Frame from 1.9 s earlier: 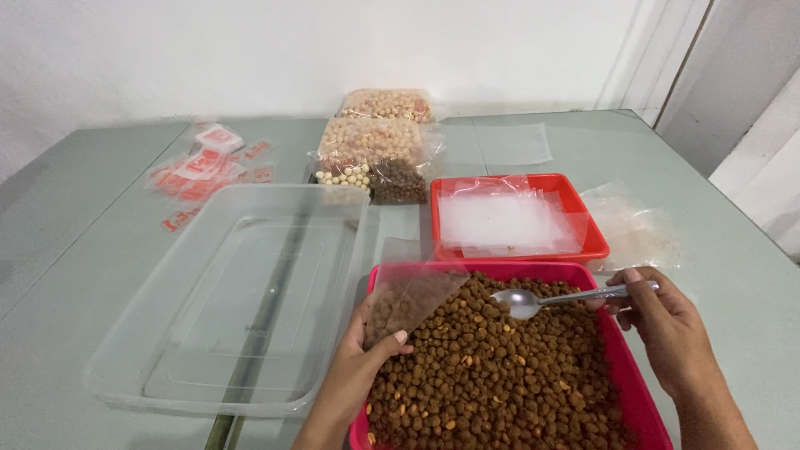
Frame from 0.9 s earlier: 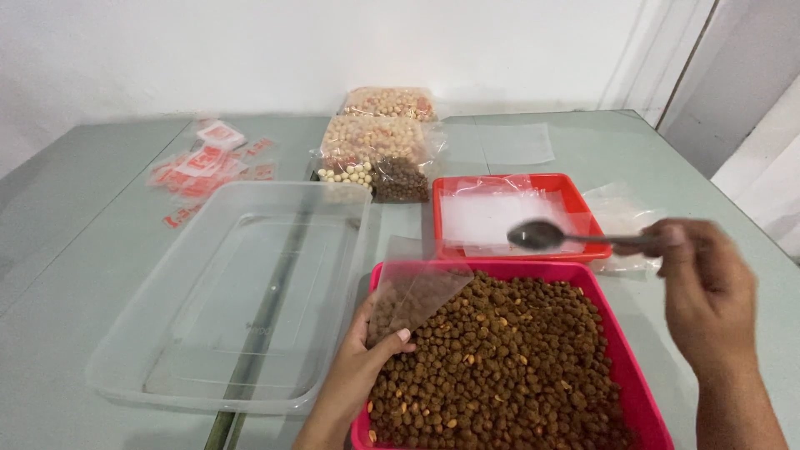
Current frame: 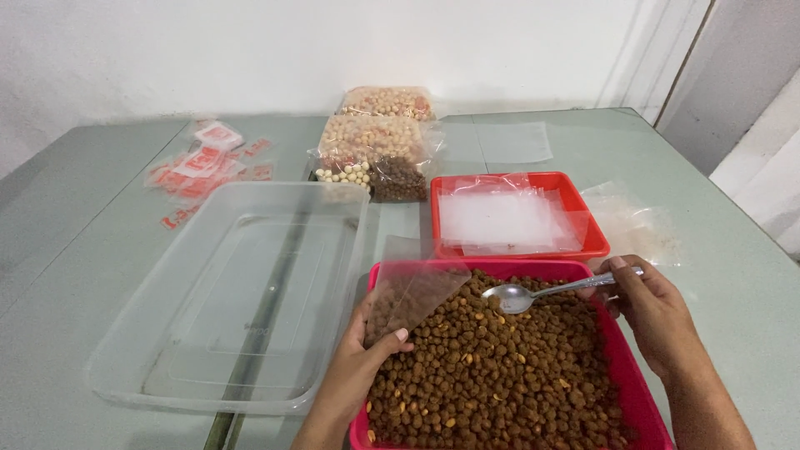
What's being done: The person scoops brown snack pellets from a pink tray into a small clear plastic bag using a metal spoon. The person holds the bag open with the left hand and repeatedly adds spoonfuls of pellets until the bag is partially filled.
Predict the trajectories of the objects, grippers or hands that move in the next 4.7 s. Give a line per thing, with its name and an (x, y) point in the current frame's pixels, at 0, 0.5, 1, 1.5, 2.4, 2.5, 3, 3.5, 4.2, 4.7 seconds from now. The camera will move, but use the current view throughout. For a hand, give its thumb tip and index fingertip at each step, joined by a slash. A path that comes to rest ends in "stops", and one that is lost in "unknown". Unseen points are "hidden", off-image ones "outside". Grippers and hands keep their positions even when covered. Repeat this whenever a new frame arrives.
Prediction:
metal spoon: (558, 289) (542, 229) (567, 280) (558, 287) (538, 236) (569, 229) (562, 287) (584, 274) (575, 268) (567, 291)
right hand: (616, 259)/(600, 276) (625, 217)/(601, 225) (626, 261)/(605, 272) (619, 266)/(598, 278) (627, 236)/(605, 235) (663, 224)/(641, 230) (624, 272)/(601, 282) (656, 255)/(636, 269) (630, 259)/(612, 262) (635, 267)/(613, 280)

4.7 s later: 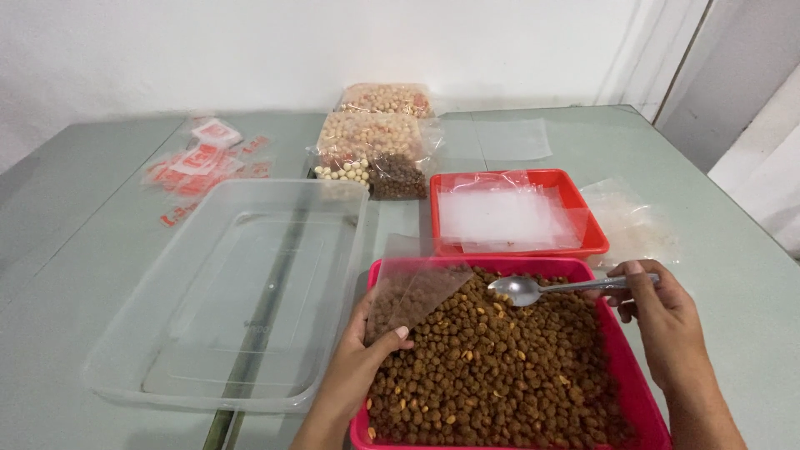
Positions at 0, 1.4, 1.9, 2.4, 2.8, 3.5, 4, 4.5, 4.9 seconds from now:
metal spoon: (566, 288) (566, 295) (557, 291) (552, 278) (533, 224) (537, 275) (570, 253) (564, 222) (535, 264)
right hand: (634, 263)/(612, 276) (633, 278)/(608, 292) (620, 268)/(602, 280) (620, 246)/(602, 263) (620, 199)/(598, 211) (601, 258)/(580, 266) (641, 238)/(623, 243) (643, 212)/(623, 220) (590, 254)/(570, 259)

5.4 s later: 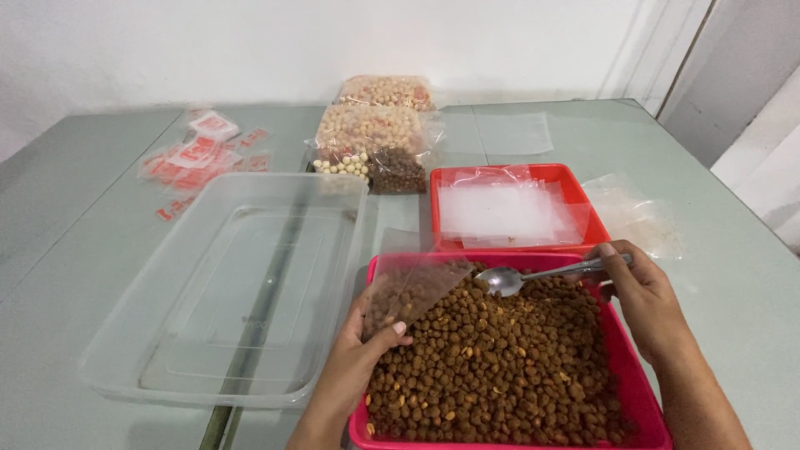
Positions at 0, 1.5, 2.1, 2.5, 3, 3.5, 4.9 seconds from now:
metal spoon: (548, 273) (532, 258) (538, 266) (573, 216) (558, 236) (539, 266) (546, 272)
right hand: (606, 245)/(587, 260) (587, 244)/(568, 249) (591, 238)/(578, 257) (658, 193)/(636, 210) (621, 229)/(602, 230) (594, 241)/(576, 255) (602, 242)/(585, 255)

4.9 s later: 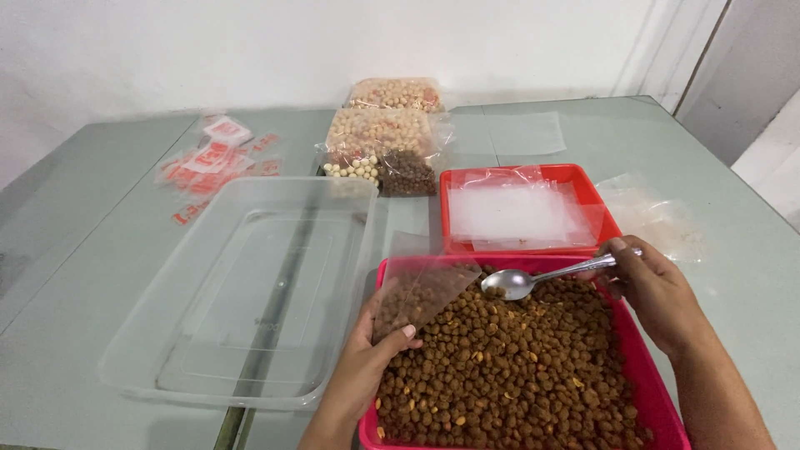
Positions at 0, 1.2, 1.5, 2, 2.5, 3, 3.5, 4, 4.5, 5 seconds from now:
metal spoon: (556, 273) (558, 271) (566, 287) (567, 279) (565, 279) (583, 234) (594, 244) (569, 292) (594, 257) (579, 246)
right hand: (613, 242)/(597, 255) (616, 252)/(592, 268) (627, 266)/(603, 280) (628, 257)/(612, 274) (626, 256)/(608, 269) (669, 205)/(651, 226) (681, 230)/(658, 244) (634, 272)/(613, 285) (675, 233)/(652, 250) (658, 239)/(637, 245)

